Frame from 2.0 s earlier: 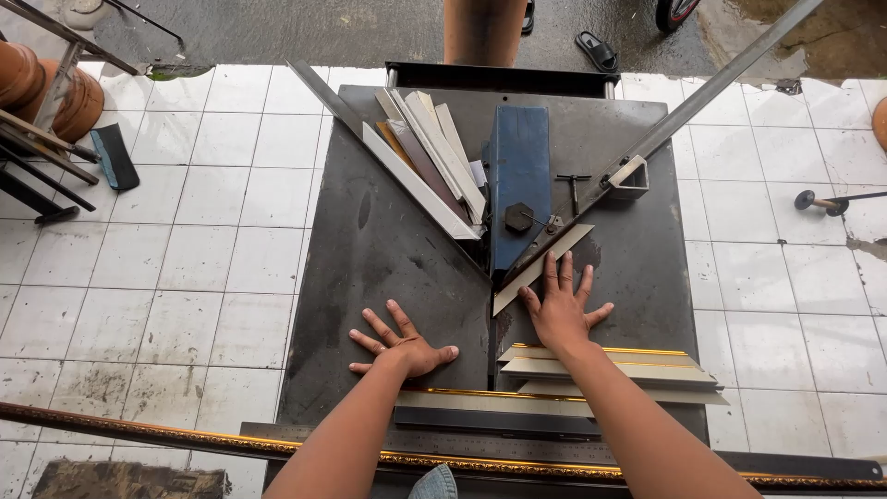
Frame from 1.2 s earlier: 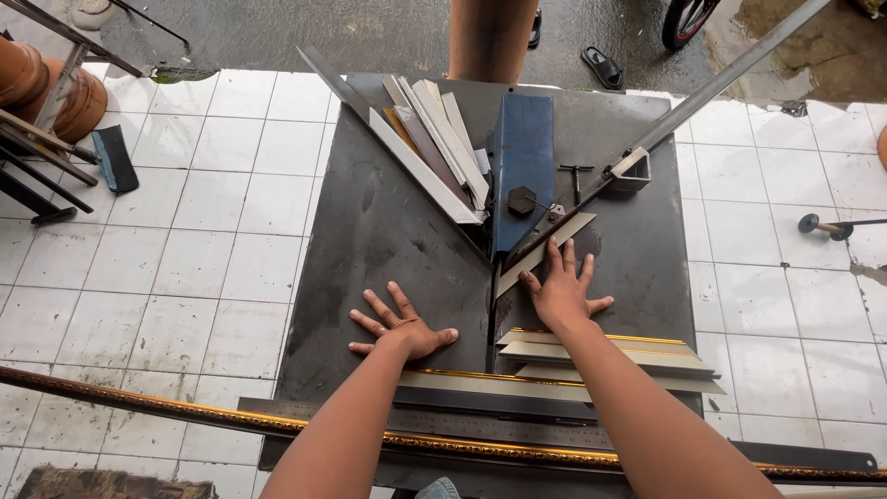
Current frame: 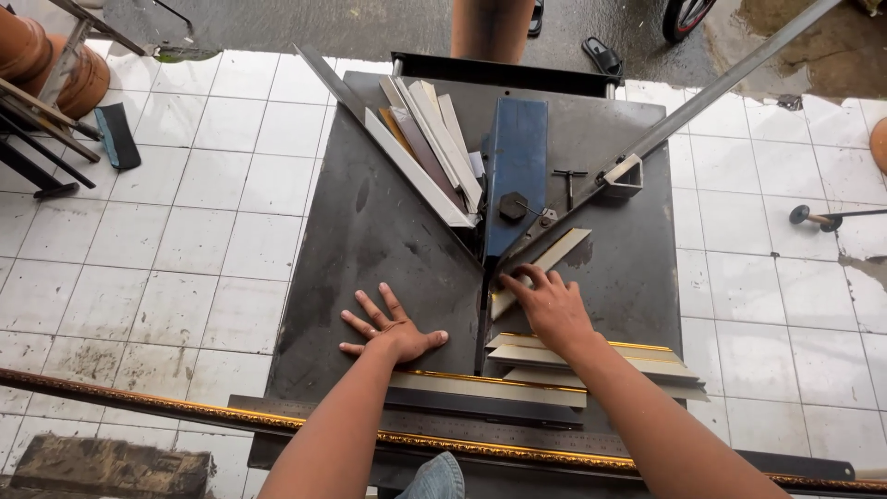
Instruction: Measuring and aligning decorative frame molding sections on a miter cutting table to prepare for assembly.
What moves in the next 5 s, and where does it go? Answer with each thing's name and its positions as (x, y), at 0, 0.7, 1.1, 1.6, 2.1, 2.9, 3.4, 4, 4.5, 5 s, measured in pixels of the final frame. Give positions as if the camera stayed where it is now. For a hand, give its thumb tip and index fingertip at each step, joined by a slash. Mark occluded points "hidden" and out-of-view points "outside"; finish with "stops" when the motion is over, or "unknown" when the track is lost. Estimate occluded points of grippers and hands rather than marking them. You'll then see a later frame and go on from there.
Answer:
short gold-edged molding piece: (542, 269) (540, 266) (536, 257) (540, 254) (536, 256) (536, 256) (538, 231) (539, 244) (539, 258) (544, 265)
left hand: (447, 335)/(382, 288) (445, 334)/(383, 288) (445, 334)/(383, 286) (447, 335)/(383, 287) (447, 334)/(383, 288) (446, 334)/(383, 285) (449, 305)/(386, 260) (448, 320)/(385, 273) stops
right hand: (526, 296)/(502, 278) (521, 290)/(513, 271) (519, 275)/(546, 248) (523, 271)/(550, 244) (517, 274)/(546, 245) (515, 276)/(543, 249) (520, 248)/(547, 224) (520, 263)/(547, 238) (516, 288)/(502, 270) (521, 292)/(514, 287)

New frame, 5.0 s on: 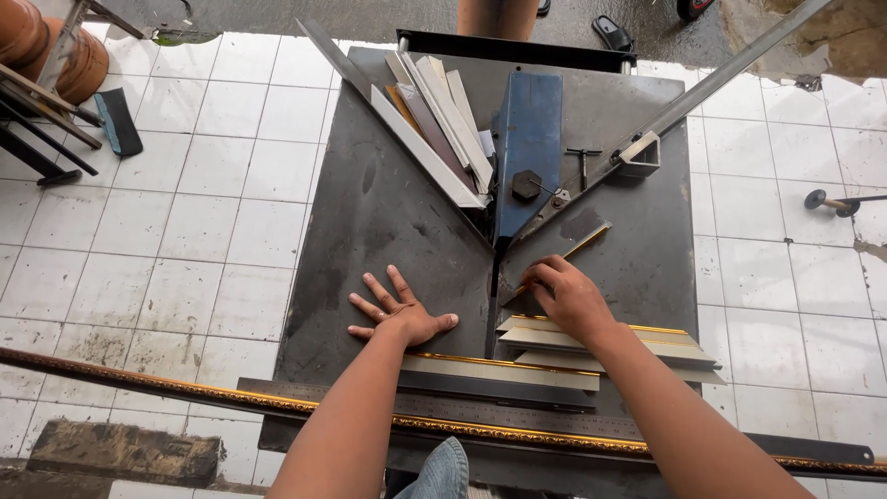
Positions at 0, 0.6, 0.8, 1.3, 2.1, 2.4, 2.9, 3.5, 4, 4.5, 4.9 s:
short gold-edged molding piece: (557, 259) (547, 243) (547, 241) (547, 241) (548, 202) (551, 209) (551, 222) (559, 222) (569, 220) (558, 225) (555, 226)
triangular metal stop block: (639, 154) (639, 154) (639, 154) (639, 154) (639, 154) (639, 154) (639, 154) (639, 154) (639, 154) (675, 128) (702, 108)
black T-handle wrench: (582, 162) (582, 162) (582, 162) (582, 162) (582, 162) (582, 162) (582, 162) (582, 162) (582, 162) (642, 107) (608, 110)
left hand: (456, 319)/(390, 271) (456, 320)/(391, 273) (456, 321)/(392, 272) (456, 321)/(392, 272) (460, 280)/(396, 235) (462, 288)/(397, 242) (459, 300)/(395, 253) (576, 257)/(583, 224) (648, 207)/(586, 211) (618, 234)/(582, 212) (617, 239)/(579, 207)
right hand: (533, 286)/(526, 282) (537, 261)/(557, 232) (531, 260)/(557, 229) (528, 263)/(556, 231) (530, 225)/(556, 193) (533, 232)/(560, 201) (532, 245)/(558, 212) (561, 241)/(562, 222) (625, 221)/(604, 207) (611, 152)/(606, 152) (615, 108)/(608, 107)

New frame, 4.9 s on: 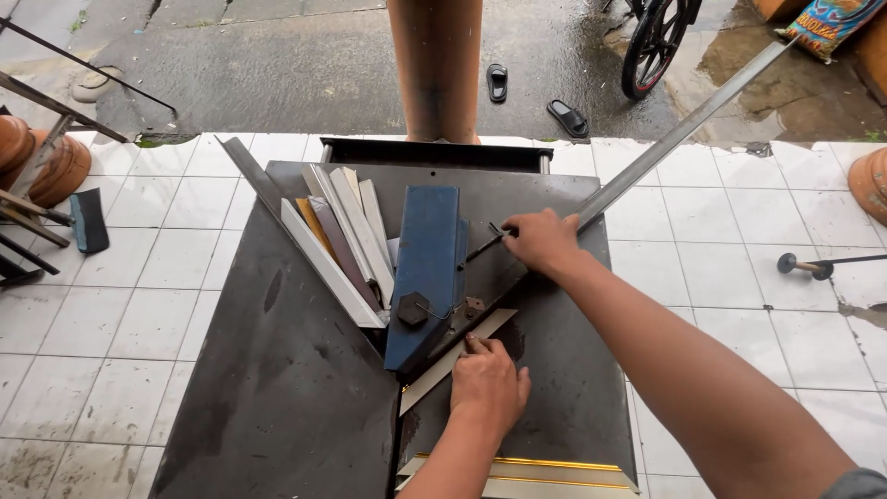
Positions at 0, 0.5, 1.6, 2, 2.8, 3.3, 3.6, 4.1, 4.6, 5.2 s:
triangular metal stop block: (546, 262) (547, 264) (552, 264) (524, 289) (502, 306) (492, 304) (493, 303) (505, 301) (514, 297) (517, 293)
left hand: (525, 373)/(483, 336) (528, 370)/(486, 342) (527, 369)/(485, 341) (521, 368)/(488, 343) (509, 371)/(489, 348) (507, 373)/(489, 348) stops
right hand: (505, 234)/(504, 229) (521, 255)/(519, 260) (553, 222)/(540, 222) (516, 252)/(511, 245) (486, 291)/(511, 287) (487, 296)/(511, 279) (496, 286)/(512, 275) (499, 294)/(512, 277) (507, 268)/(533, 268) (507, 267)/(528, 269)

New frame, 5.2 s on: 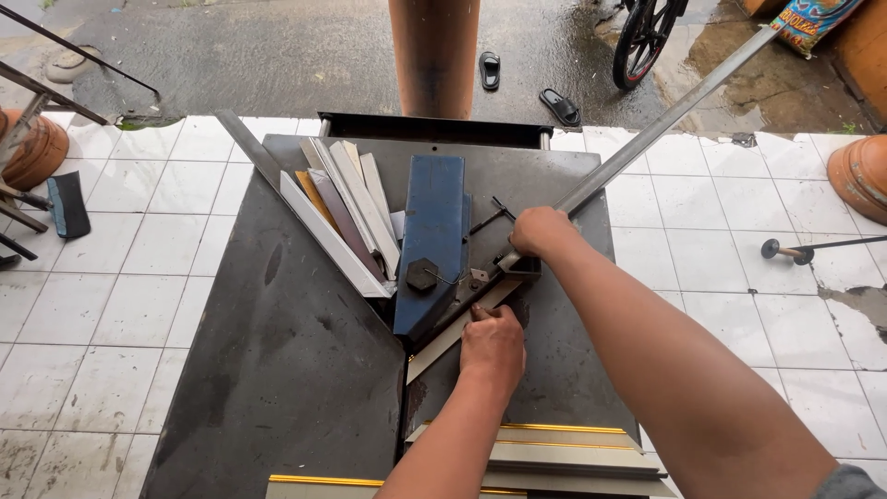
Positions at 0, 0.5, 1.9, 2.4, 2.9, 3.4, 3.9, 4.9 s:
short gold-edged molding piece: (463, 328) (463, 327) (428, 346) (438, 342) (413, 408) (414, 383) (413, 487) (523, 437)
left hand: (509, 343)/(492, 318) (505, 341)/(489, 315) (284, 451)/(301, 431) outside/(230, 493) outside/(379, 492) outside/(372, 483) outside (250, 475)/outside
right hand: (511, 237)/(530, 239) (508, 236)/(529, 236) (421, 412)/(428, 392) (387, 390)/(402, 411) outside outside (514, 446)/(496, 488) (608, 449)/(607, 453)

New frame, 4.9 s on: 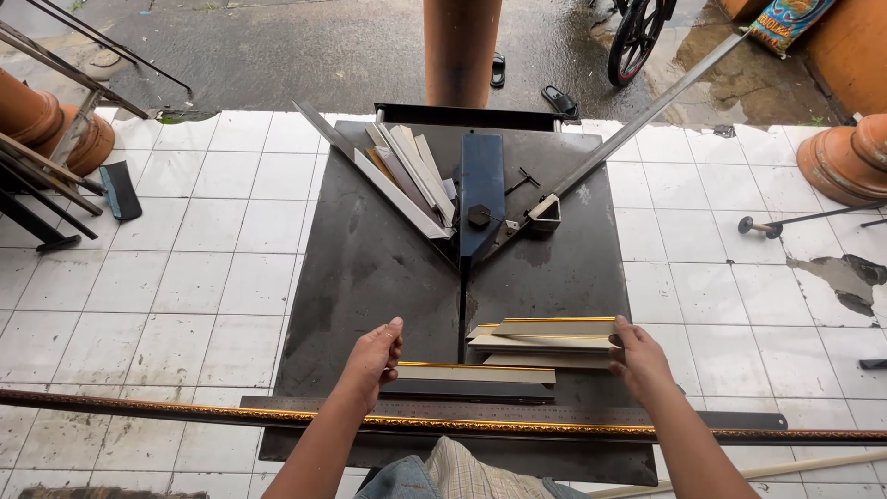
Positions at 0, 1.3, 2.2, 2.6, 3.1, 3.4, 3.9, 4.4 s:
longer gold-edged molding piece: (468, 373) (457, 374) (389, 263) (389, 263) (400, 243) (415, 234) stops
left hand: (398, 319)/(399, 344) (428, 378)/(434, 371) (379, 347)/(377, 320) (389, 343)/(388, 308) (413, 309)/(418, 267) (421, 291)/(432, 253) stops
right hand: (616, 315)/(615, 327) (569, 338)/(563, 329) (478, 310)/(479, 300) (533, 291)/(536, 271) (544, 300)/(535, 272) stops

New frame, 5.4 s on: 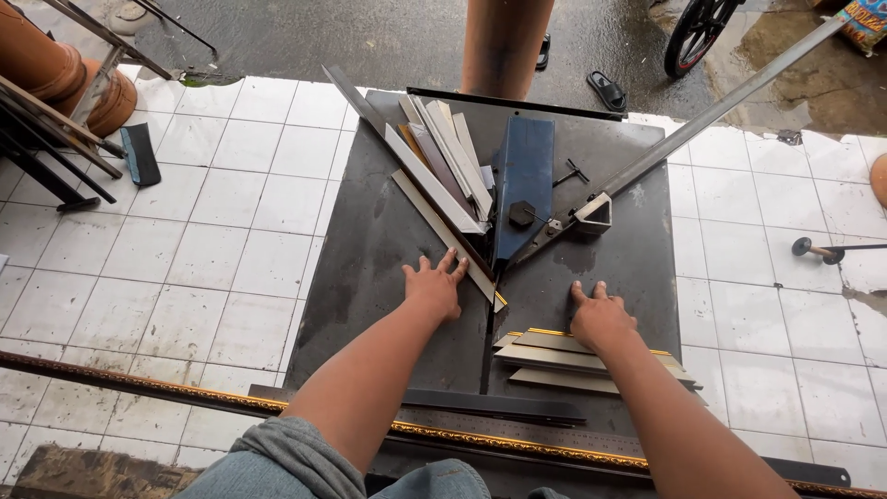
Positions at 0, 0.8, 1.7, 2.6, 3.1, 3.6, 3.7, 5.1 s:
longer gold-edged molding piece: (448, 237) (439, 258) (444, 250) (444, 250) (444, 250) (444, 250) (444, 250) (470, 363)
small molding offcut: (500, 302) (497, 332) (716, 409) hidden hidden hidden hidden hidden
left hand: (451, 308)/(462, 263) (453, 323)/(460, 284) (624, 344)/(596, 383) (721, 340)/(701, 327) (682, 335)/(664, 379) (506, 328)/(502, 337) (479, 322)/(478, 310) (478, 388)/(466, 370)
right hand: (574, 318)/(579, 286) (498, 339)/(513, 331) (740, 392)/(708, 388) (746, 295)/(714, 306) (774, 328)/(753, 320) (645, 329)/(619, 322) (613, 335)/(589, 324) (649, 342)/(637, 369)

